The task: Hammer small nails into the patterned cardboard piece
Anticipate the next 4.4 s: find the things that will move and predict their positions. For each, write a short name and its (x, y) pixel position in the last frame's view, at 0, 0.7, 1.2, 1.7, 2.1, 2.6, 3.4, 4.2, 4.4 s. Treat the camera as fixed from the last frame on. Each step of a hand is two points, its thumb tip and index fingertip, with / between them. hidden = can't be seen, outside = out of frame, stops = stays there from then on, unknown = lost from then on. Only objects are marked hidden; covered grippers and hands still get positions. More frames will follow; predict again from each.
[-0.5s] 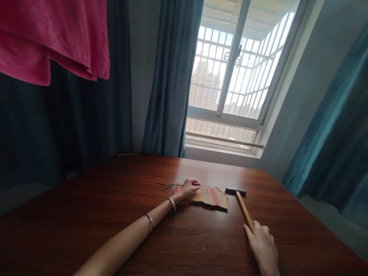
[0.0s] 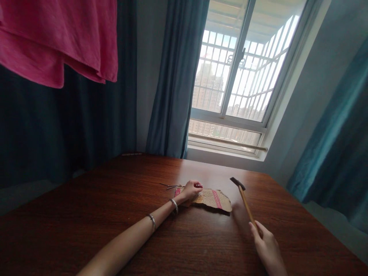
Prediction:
wooden-handled hammer: (250, 213) (219, 209) (218, 209) (218, 209) (218, 209) (233, 208) (251, 219) stops
left hand: (203, 189)/(203, 188) (202, 189)/(203, 189) (202, 189)/(202, 189) (202, 190)/(203, 189) (202, 190)/(202, 190) (202, 190)/(202, 190) (202, 190)/(203, 190) (204, 189)/(202, 178) (192, 176)/(192, 175)
right hand: (251, 223)/(249, 223) (221, 217)/(219, 207) (220, 215)/(219, 206) (219, 215)/(218, 206) (219, 215)/(218, 206) (234, 217)/(235, 208) (257, 232)/(255, 225) (255, 236)/(252, 230) (256, 237)/(254, 232)

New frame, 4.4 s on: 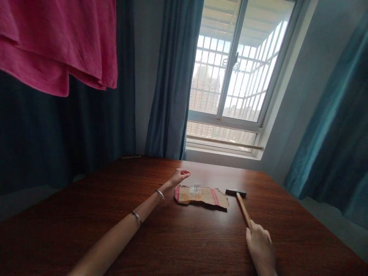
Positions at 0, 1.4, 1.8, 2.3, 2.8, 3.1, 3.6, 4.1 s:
small metal nail: hidden (200, 194) (202, 194) (203, 184) (202, 187) (202, 187) (201, 189) (200, 190)
left hand: (190, 175)/(190, 175) (197, 192)/(197, 193) (203, 195)/(202, 196) (198, 179)/(196, 176) (203, 179)/(203, 179) (203, 185)/(203, 182) (203, 188)/(203, 187) (202, 188)/(203, 187)
right hand: (251, 229)/(249, 225) (205, 197)/(203, 196) (203, 194)/(200, 193) (205, 182)/(203, 183) (203, 185)/(201, 186) (202, 187)/(201, 187) (203, 189)/(200, 190) unknown

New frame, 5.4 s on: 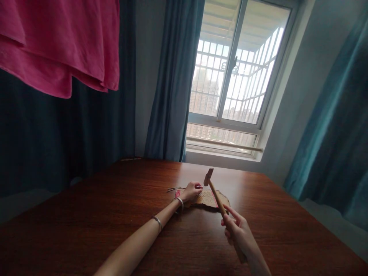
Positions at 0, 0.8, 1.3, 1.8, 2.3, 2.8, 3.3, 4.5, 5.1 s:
wooden-handled hammer: (222, 209) (220, 209) (219, 208) (220, 208) (233, 211) (245, 216) (245, 218) hidden (244, 217)
left hand: (202, 189)/(203, 189) (202, 190)/(203, 190) (202, 190)/(203, 190) (202, 190)/(203, 190) (202, 190)/(203, 190) (202, 190)/(203, 190) (201, 190)/(203, 190) (170, 187)/(172, 186) (171, 189)/(172, 188)
right hand: (224, 214)/(223, 205) (222, 213)/(220, 205) (221, 213)/(219, 204) (221, 212)/(219, 204) (232, 215)/(233, 208) (247, 223)/(247, 217) (247, 225)/(246, 219) (227, 193)/(228, 190) (216, 188)/(215, 188)

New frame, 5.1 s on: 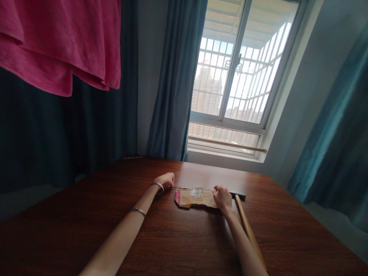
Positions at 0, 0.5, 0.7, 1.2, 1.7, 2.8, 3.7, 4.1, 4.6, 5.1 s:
small metal nail: (175, 187) (178, 185) (178, 185) (181, 183) (181, 181) (210, 185) (204, 190) stops
right hand: (217, 189)/(216, 189) (216, 191)/(216, 191) (216, 191)/(216, 191) (216, 191)/(216, 192) (216, 192)/(216, 192) (211, 183)/(209, 183) (205, 189)/(203, 190) (205, 192)/(202, 191) (241, 210)/(242, 206) (244, 221)/(242, 223)

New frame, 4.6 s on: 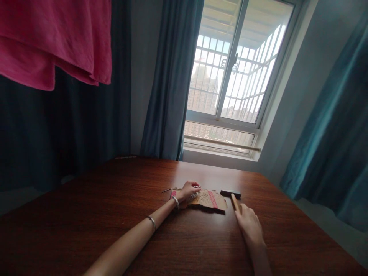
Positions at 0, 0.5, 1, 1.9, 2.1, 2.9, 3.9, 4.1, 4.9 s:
wooden-handled hammer: (241, 219) (239, 217) (221, 208) (218, 208) (218, 209) (238, 216) (236, 218) stops
left hand: (200, 189)/(201, 189) (200, 189)/(201, 189) (200, 190)/(201, 189) (200, 191)/(201, 191) (200, 191)/(201, 191) (199, 192)/(200, 191) (199, 185)/(200, 182) (189, 176)/(189, 177) (163, 192)/(163, 191)
right hand: (236, 209)/(237, 205) (239, 220)/(238, 222) (222, 206)/(220, 210) (218, 204)/(215, 208) (217, 204)/(215, 209) (236, 217)/(235, 209) (238, 223)/(235, 215) stops

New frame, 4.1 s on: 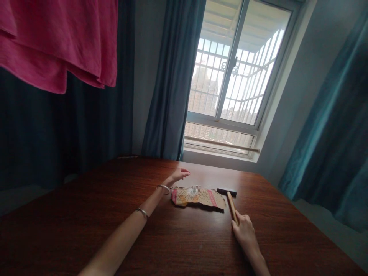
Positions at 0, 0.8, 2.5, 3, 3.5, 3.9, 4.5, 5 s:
small metal nail: (167, 189) (167, 189) (200, 182) (205, 184) (201, 188) stops
left hand: (189, 175)/(190, 176) (165, 190)/(165, 189) (196, 181)/(195, 183) (192, 181)/(196, 176) (200, 189)/(201, 182) (202, 188)/(201, 186) stops
right hand: (236, 221)/(234, 213) (236, 221)/(235, 212) (203, 184)/(200, 182) (205, 185)/(204, 185) (203, 189)/(201, 190) (203, 190)/(202, 190) (203, 191)/(201, 191) (236, 215)/(241, 211)

